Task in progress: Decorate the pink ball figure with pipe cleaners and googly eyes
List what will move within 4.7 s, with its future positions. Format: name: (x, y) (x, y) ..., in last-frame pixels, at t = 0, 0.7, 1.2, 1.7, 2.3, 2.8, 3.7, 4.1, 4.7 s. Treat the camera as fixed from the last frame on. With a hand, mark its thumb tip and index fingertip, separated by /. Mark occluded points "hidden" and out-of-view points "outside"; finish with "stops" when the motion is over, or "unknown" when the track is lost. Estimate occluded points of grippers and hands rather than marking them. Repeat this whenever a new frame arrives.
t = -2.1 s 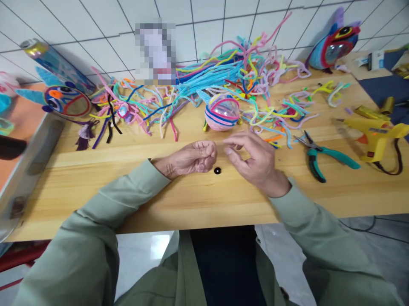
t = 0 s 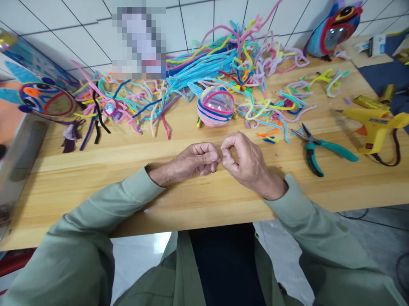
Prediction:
pink ball figure with blue ears: (215, 106) (215, 106) (215, 106) (215, 106) (215, 106) (219, 111) (215, 128) stops
left hand: (221, 154)/(211, 163) (221, 153)/(212, 163) (200, 124)/(196, 144) (190, 129)/(193, 131) (193, 123)/(194, 120) (211, 115)/(206, 112) (205, 128)/(205, 120) (204, 127)/(203, 120) (201, 130)/(200, 124)
right hand: (222, 150)/(221, 154) (222, 152)/(220, 159) (256, 124)/(264, 140) (261, 117)/(256, 126) (260, 108)/(251, 121) (230, 104)/(228, 109) (227, 129)/(228, 116) (225, 131)/(227, 119) (230, 126)/(227, 121)

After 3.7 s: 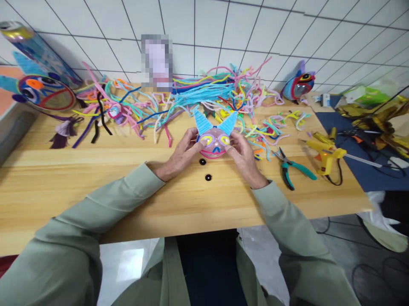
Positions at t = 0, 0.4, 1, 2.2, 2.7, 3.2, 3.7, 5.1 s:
left hand: (208, 141)/(206, 135) (207, 141)/(205, 134) (203, 143)/(201, 137) (198, 141)/(198, 137) (202, 143)/(200, 137) (199, 149)/(202, 134) (199, 140)/(194, 133) (198, 138)/(188, 140)

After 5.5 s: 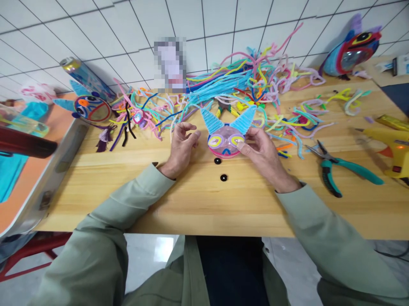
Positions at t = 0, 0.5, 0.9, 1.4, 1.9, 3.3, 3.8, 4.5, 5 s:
left hand: (202, 129)/(191, 132) (211, 145)/(207, 128) (214, 152)/(212, 129) (221, 159)/(216, 153) (206, 141)/(200, 144) (223, 156)/(214, 130) (225, 162)/(212, 129) (229, 160)/(214, 132) (227, 164)/(219, 132)
right hand: (235, 142)/(241, 135) (235, 143)/(239, 134) (235, 143)/(239, 134) (235, 142)/(239, 133) (235, 143)/(239, 134) (234, 141)/(239, 130) (224, 165)/(222, 157) (270, 161)/(276, 178) (234, 159)/(239, 141)

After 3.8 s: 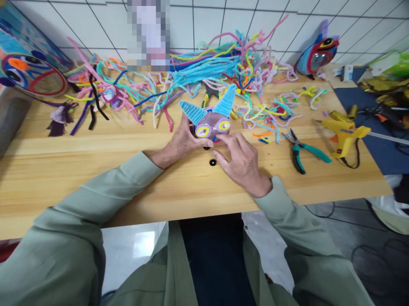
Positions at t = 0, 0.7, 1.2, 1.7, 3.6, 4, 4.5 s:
yellow hot glue gun: (345, 133) (345, 133) (345, 133) (345, 133) (348, 130) (364, 98) (274, 122)
left hand: (215, 146)/(201, 113) (218, 145)/(203, 117) (217, 148)/(208, 116) (215, 147)/(205, 119) (219, 145)/(209, 117) (218, 142)/(205, 117) (216, 140)/(202, 115)
right hand: (214, 150)/(212, 141) (255, 145)/(259, 160) (223, 144)/(228, 126) (304, 157)/(302, 152) (334, 136)/(338, 141) (325, 113)/(330, 103) (261, 133)/(258, 133)

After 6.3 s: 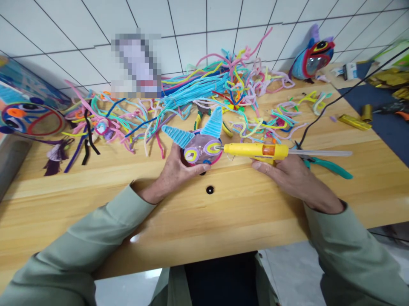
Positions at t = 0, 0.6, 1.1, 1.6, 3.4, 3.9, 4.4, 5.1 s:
yellow hot glue gun: (258, 151) (257, 151) (257, 152) (258, 152) (367, 144) (348, 150) stops
black googly eye: (203, 173) (203, 173) (203, 173) (203, 173) (203, 173) (203, 173) (203, 171) (212, 177)
right hand: (248, 165)/(253, 165) (247, 164)/(247, 159) (245, 165)/(247, 161) (250, 162)/(247, 160) (325, 150)/(323, 147) (221, 198)/(217, 197) (208, 171)/(204, 171) (213, 177)/(216, 176)

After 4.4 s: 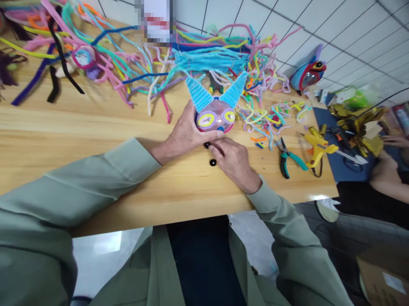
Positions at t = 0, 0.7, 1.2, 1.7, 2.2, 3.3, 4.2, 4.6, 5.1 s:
pink ball figure with blue ears: (215, 116) (216, 119) (219, 123) stops
black googly eye: (207, 144) (220, 149) (233, 146) (226, 151) (226, 152) (252, 131) (237, 127) stops
left hand: (222, 136)/(207, 105) (221, 139)/(208, 109) (225, 144)/(213, 112) (225, 145)/(214, 110) (223, 144)/(215, 110) (223, 144)/(214, 111) stops
right hand: (210, 146)/(205, 145) (218, 151)/(220, 151) (231, 147)/(233, 145) (228, 152)/(227, 151) (227, 154)/(224, 152) (248, 132)/(247, 131) (234, 130)/(234, 128) (233, 130)/(234, 128) (233, 131)/(235, 125)

